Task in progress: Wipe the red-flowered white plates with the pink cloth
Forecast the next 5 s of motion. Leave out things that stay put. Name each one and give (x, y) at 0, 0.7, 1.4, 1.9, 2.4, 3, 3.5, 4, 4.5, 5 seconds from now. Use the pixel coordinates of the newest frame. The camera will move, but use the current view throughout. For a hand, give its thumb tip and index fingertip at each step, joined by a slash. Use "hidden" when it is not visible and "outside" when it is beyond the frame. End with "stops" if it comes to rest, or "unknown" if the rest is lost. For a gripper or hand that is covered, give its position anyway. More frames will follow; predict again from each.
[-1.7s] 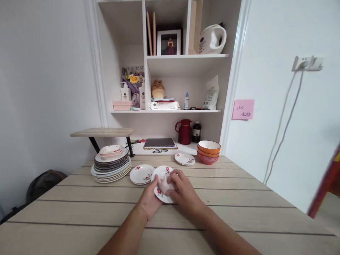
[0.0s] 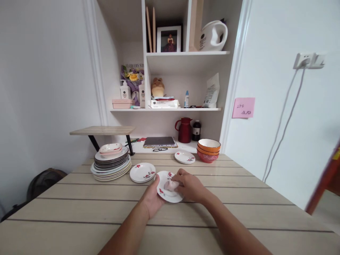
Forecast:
pink cloth: (171, 186) (170, 186) (169, 186) (167, 180) (163, 181) (165, 179) (164, 182) (164, 186) (166, 186) (167, 189)
right hand: (179, 189)/(170, 183) (179, 191)/(169, 186) (177, 193)/(169, 187) (172, 187)/(166, 180) (169, 187)/(161, 180) (170, 185)/(165, 178) (169, 188)/(164, 183) (172, 193)/(164, 189) (172, 192)/(165, 189) (175, 194)/(168, 191)

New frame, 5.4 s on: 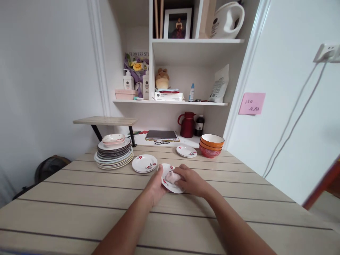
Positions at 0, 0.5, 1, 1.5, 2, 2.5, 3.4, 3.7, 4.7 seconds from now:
white plate with red flowers: (173, 178) (172, 179) (173, 179) (172, 179) (172, 178) (173, 178) (173, 181) (173, 181) (166, 172)
pink cloth: (172, 177) (171, 177) (173, 180) (175, 179) (174, 169) (171, 167) (166, 166) (167, 165) (167, 179)
left hand: (163, 164)/(173, 167) (164, 165)/(173, 167) (163, 165)/(173, 167) (165, 165)/(173, 167) (168, 167)/(173, 166) (164, 164)/(174, 165) (174, 174)/(173, 166) (174, 174)/(173, 166) (164, 165)/(168, 163)
right hand: (180, 183)/(172, 178) (178, 183)/(172, 180) (180, 186)/(175, 183) (183, 185)/(177, 181) (178, 175)/(175, 165) (176, 171)/(173, 166) (171, 170)/(166, 162) (173, 168)/(169, 160) (173, 183)/(167, 177)

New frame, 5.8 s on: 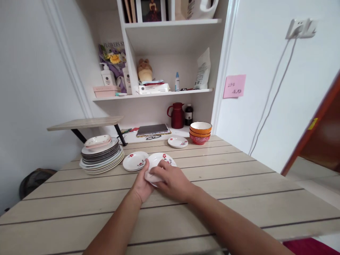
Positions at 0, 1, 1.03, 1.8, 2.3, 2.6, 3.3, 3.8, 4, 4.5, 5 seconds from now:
white plate with red flowers: (161, 169) (161, 172) (161, 172) (164, 171) (165, 173) stops
pink cloth: (152, 176) (155, 166) (156, 163) (168, 168) (169, 169) (160, 167) (169, 170) (177, 150) stops
right hand: (158, 181)/(151, 175) (157, 170)/(152, 164) (160, 168)/(155, 162) (171, 173)/(167, 169) (173, 173)/(167, 167) (165, 172)/(162, 169) (172, 174)/(168, 171) (178, 155)/(176, 149) stops

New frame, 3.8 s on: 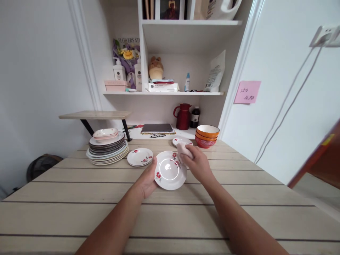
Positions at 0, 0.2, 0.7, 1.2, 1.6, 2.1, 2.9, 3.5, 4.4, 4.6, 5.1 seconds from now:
pink cloth: (183, 150) (183, 151) (183, 150) (183, 150) (183, 150) (184, 149) (199, 145) (208, 147) (206, 147) (204, 146) (178, 154)
right hand: (184, 155)/(183, 149) (183, 155)/(182, 150) (183, 155)/(182, 150) (183, 155)/(181, 150) (183, 155)/(182, 149) (183, 155)/(182, 148) (198, 144)/(199, 144) (209, 144)/(211, 147) (206, 144)/(207, 147) (205, 144)/(205, 146) (178, 160)/(177, 152)

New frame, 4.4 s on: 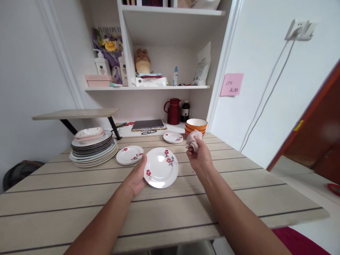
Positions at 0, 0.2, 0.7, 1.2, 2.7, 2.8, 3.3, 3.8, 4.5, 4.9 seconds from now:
white plate with red flowers: (160, 168) (161, 168) (159, 167) (157, 165) (155, 163) (152, 160) (151, 158) (153, 161) stops
pink cloth: (193, 140) (192, 140) (167, 150) (161, 153) (161, 158) (154, 166) (151, 172) (155, 181) (156, 164) (163, 160)
left hand: (146, 154)/(157, 155) (144, 154)/(159, 154) (146, 154)/(158, 152) (143, 152)/(156, 151) (140, 152)/(154, 150) (137, 151)/(152, 150) (135, 151)/(150, 150) (137, 152)/(154, 153) (139, 152)/(151, 150) (140, 153)/(152, 151)
right hand: (194, 138)/(194, 140) (193, 138)/(193, 140) (167, 155)/(165, 147) (164, 157)/(161, 152) (166, 161)/(160, 155) (159, 170)/(152, 166) (157, 176)/(149, 173) (160, 186)/(153, 182) (169, 157)/(164, 149) (165, 155)/(159, 149)

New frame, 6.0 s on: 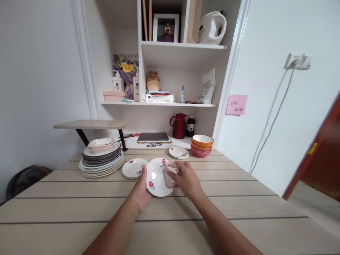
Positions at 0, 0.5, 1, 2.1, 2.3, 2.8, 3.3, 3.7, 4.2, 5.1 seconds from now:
pink cloth: (170, 174) (163, 181) (164, 179) (160, 183) (157, 171) (156, 181) (157, 178) (156, 189) (166, 176) (153, 167)
left hand: (147, 166)/(159, 166) (148, 166)/(162, 166) (148, 166)/(161, 165) (149, 166)/(162, 167) (155, 169)/(160, 167) (154, 169)/(162, 167) (155, 169)/(161, 166) (150, 167)/(156, 165) (155, 169)/(157, 164) (156, 170)/(155, 164)
right hand: (173, 173)/(172, 165) (170, 180)/(158, 174) (169, 183)/(161, 186) (168, 189)/(157, 176) (164, 175)/(157, 165) (163, 184)/(155, 178) (160, 183)/(156, 176) (160, 193)/(155, 186) (166, 181)/(164, 173) (173, 164)/(169, 164)

